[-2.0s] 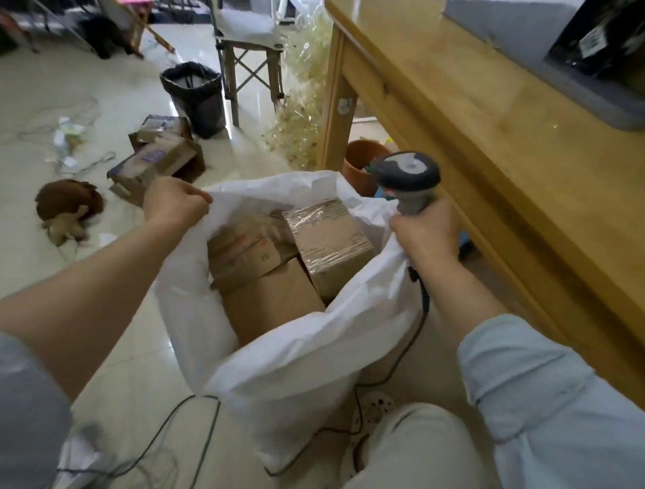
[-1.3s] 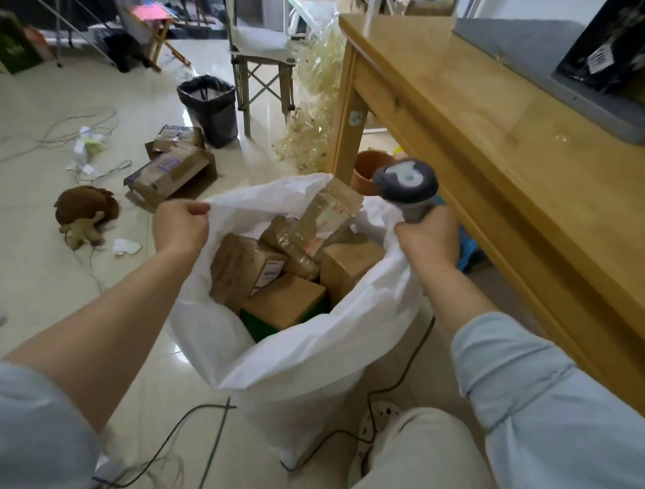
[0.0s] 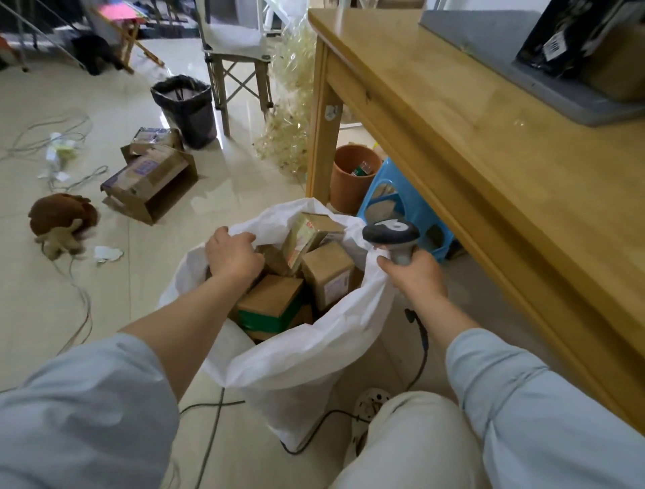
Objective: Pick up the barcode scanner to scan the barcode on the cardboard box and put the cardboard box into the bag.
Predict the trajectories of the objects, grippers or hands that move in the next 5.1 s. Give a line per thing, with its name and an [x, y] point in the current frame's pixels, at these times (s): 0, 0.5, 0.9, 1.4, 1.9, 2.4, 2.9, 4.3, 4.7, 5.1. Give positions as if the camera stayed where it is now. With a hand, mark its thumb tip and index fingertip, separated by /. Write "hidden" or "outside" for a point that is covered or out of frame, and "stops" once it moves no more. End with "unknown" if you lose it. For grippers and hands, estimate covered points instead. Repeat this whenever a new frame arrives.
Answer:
gray barcode scanner: [396, 242] [550, 258] outside hidden hidden hidden outside outside outside outside
white woven bag: [282, 343] [477, 387] stops
left hand: [254, 252]/[249, 232] [427, 211]/[420, 192] outside outside outside outside outside outside outside outside
right hand: [379, 253]/[392, 256] [503, 240]/[502, 263] outside unknown

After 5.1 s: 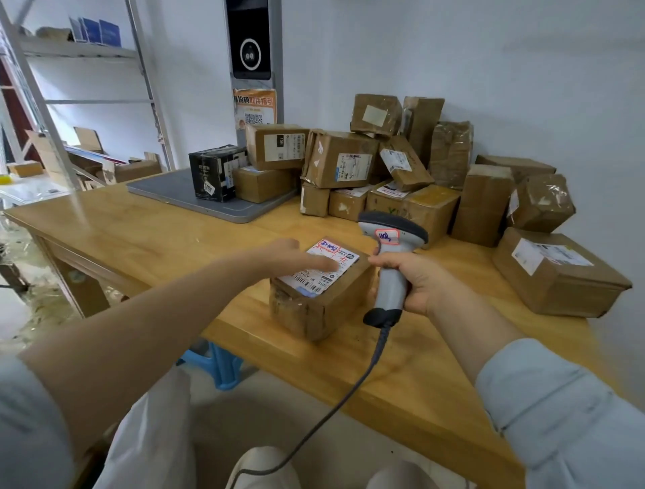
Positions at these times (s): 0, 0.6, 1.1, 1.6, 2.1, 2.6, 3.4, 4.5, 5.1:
gray barcode scanner: [391, 260] [384, 255] [344, 256] [267, 251] [205, 255] [180, 259] [115, 354] [416, 206] [487, 212]
cardboard box with Chinese print and shipping label: [321, 287] [318, 285] [289, 255] [140, 204] [29, 222] outside outside hidden hidden
left hand: [338, 267]/[300, 249] [274, 269]/[274, 270] [281, 246]/[272, 227] [156, 228]/[139, 207] [78, 238]/[57, 217] [54, 248]/[30, 232] outside [328, 207]/[318, 204] [448, 212]/[396, 183]
right hand: [362, 265]/[366, 259] [359, 261]/[361, 252] [318, 265]/[323, 252] [239, 258]/[245, 257] [170, 271]/[182, 268] [140, 274]/[153, 273] [74, 375]/[89, 372] [384, 204]/[393, 207] [461, 208]/[467, 210]

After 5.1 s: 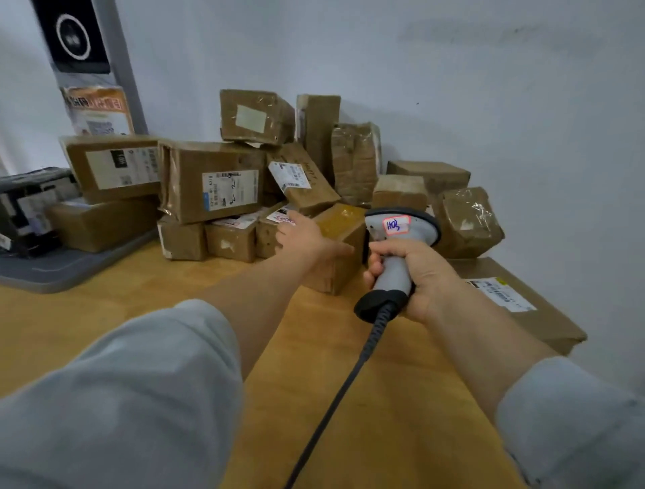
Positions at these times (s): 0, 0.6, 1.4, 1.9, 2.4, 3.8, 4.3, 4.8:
gray barcode scanner: [396, 256] [352, 308] [257, 367] [280, 326] [167, 364] outside outside outside
cardboard box with yellow tape: [335, 245] [259, 290] [143, 403] [106, 385] [80, 390] outside outside hidden
left hand: [354, 247]/[286, 211] [250, 336]/[202, 230] [170, 377]/[118, 327] [47, 333]/[28, 288] [59, 361]/[53, 375] outside outside outside
right hand: [362, 251]/[369, 257] [312, 315]/[314, 313] [201, 376]/[213, 364] [232, 349]/[246, 327] [116, 397]/[121, 370] outside unknown

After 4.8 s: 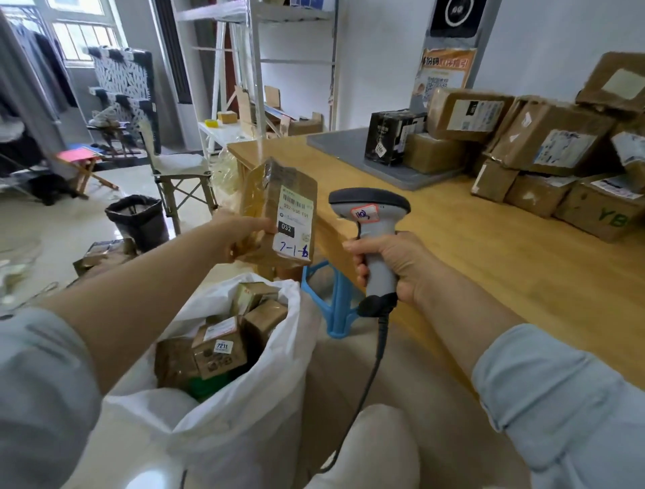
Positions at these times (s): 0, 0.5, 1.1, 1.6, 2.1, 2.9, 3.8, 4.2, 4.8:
gray barcode scanner: [374, 242] [291, 331] [255, 354] [288, 342] [300, 343] [574, 245] [614, 156] [643, 128] [579, 49]
white woven bag: [227, 393] [227, 393] [203, 389] [216, 384] [226, 393] [277, 262] stops
cardboard box with yellow tape: [279, 219] [225, 336] [206, 345] [224, 357] [259, 372] stops
large cardboard box with white and blue label: [549, 136] [549, 136] [549, 136] [549, 136] [549, 136] [549, 136] [553, 131] [563, 103] [494, 8]
left hand: [278, 229]/[259, 231] [203, 341]/[195, 321] [173, 357]/[176, 330] [221, 341]/[234, 324] [243, 318]/[251, 316] [462, 219]/[461, 192] [539, 147]/[493, 116] [532, 111]/[518, 107] [480, 9]/[444, 34]
right hand: [339, 251]/[351, 248] [267, 346]/[276, 342] [244, 368]/[252, 358] [269, 360]/[275, 348] [281, 364]/[287, 345] [539, 229]/[532, 235] [586, 150]/[580, 148] [609, 127]/[601, 125] [548, 62]/[557, 58]

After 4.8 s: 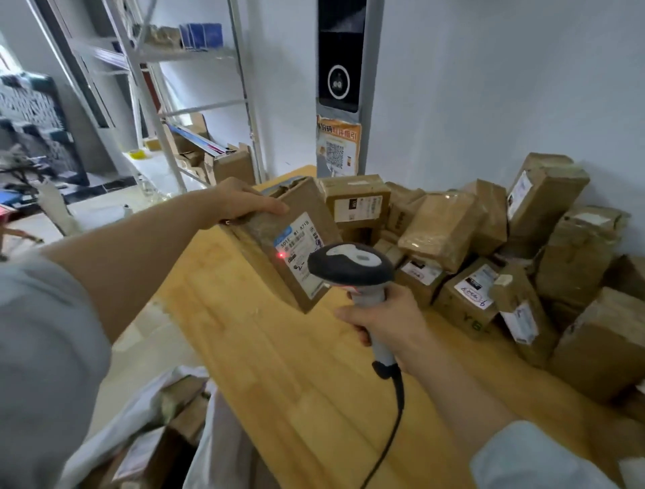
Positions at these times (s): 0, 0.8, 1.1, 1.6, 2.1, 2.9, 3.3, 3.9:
gray barcode scanner: [363, 290] [270, 304] [256, 305] [210, 349] [165, 388] [182, 404] [185, 402] [265, 309]
white woven bag: [176, 439] [176, 439] [176, 439] [176, 439] [176, 439] [104, 468] [117, 478] [206, 425]
large cardboard box with white and blue label: [285, 242] [173, 272] [159, 281] [86, 365] [93, 449] [131, 471] [135, 469] [161, 461]
left hand: [290, 210]/[271, 214] [191, 226]/[171, 231] [178, 236]/[159, 242] [108, 327]/[90, 329] [125, 449]/[112, 424] [156, 479]/[174, 456] outside/[167, 457] [216, 310]/[214, 288]
right hand: [333, 310]/[345, 298] [251, 331]/[254, 315] [238, 334]/[241, 315] [191, 377]/[196, 374] [155, 410]/[155, 405] [169, 426]/[170, 419] [171, 424]/[173, 420] [242, 307]/[247, 317]

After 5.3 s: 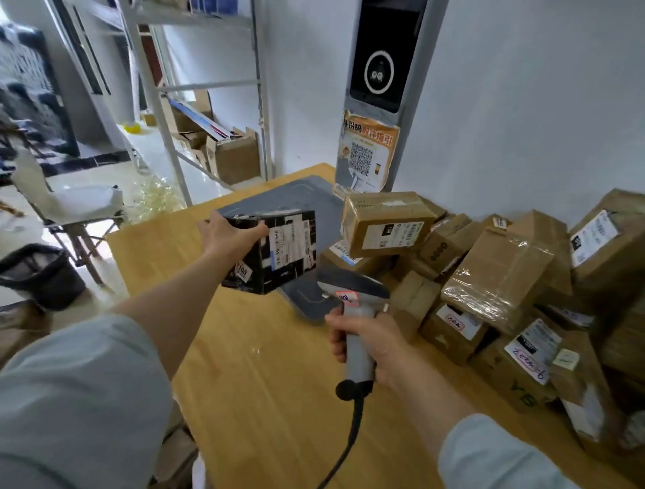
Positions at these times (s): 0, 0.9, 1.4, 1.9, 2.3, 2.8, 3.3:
gray barcode scanner: [357, 321] [422, 455] [425, 454] [409, 444] [262, 445] [126, 486] outside
black printed box: [270, 250] [284, 321] [284, 329] [265, 341] [138, 424] outside outside
left hand: [270, 224]/[227, 218] [322, 262]/[301, 255] [327, 267]/[303, 264] [292, 279]/[271, 278] [134, 352]/[99, 359] outside outside
right hand: [322, 321]/[329, 319] [385, 475]/[407, 451] [390, 474]/[415, 454] [356, 482]/[379, 445] outside/[226, 460] outside outside

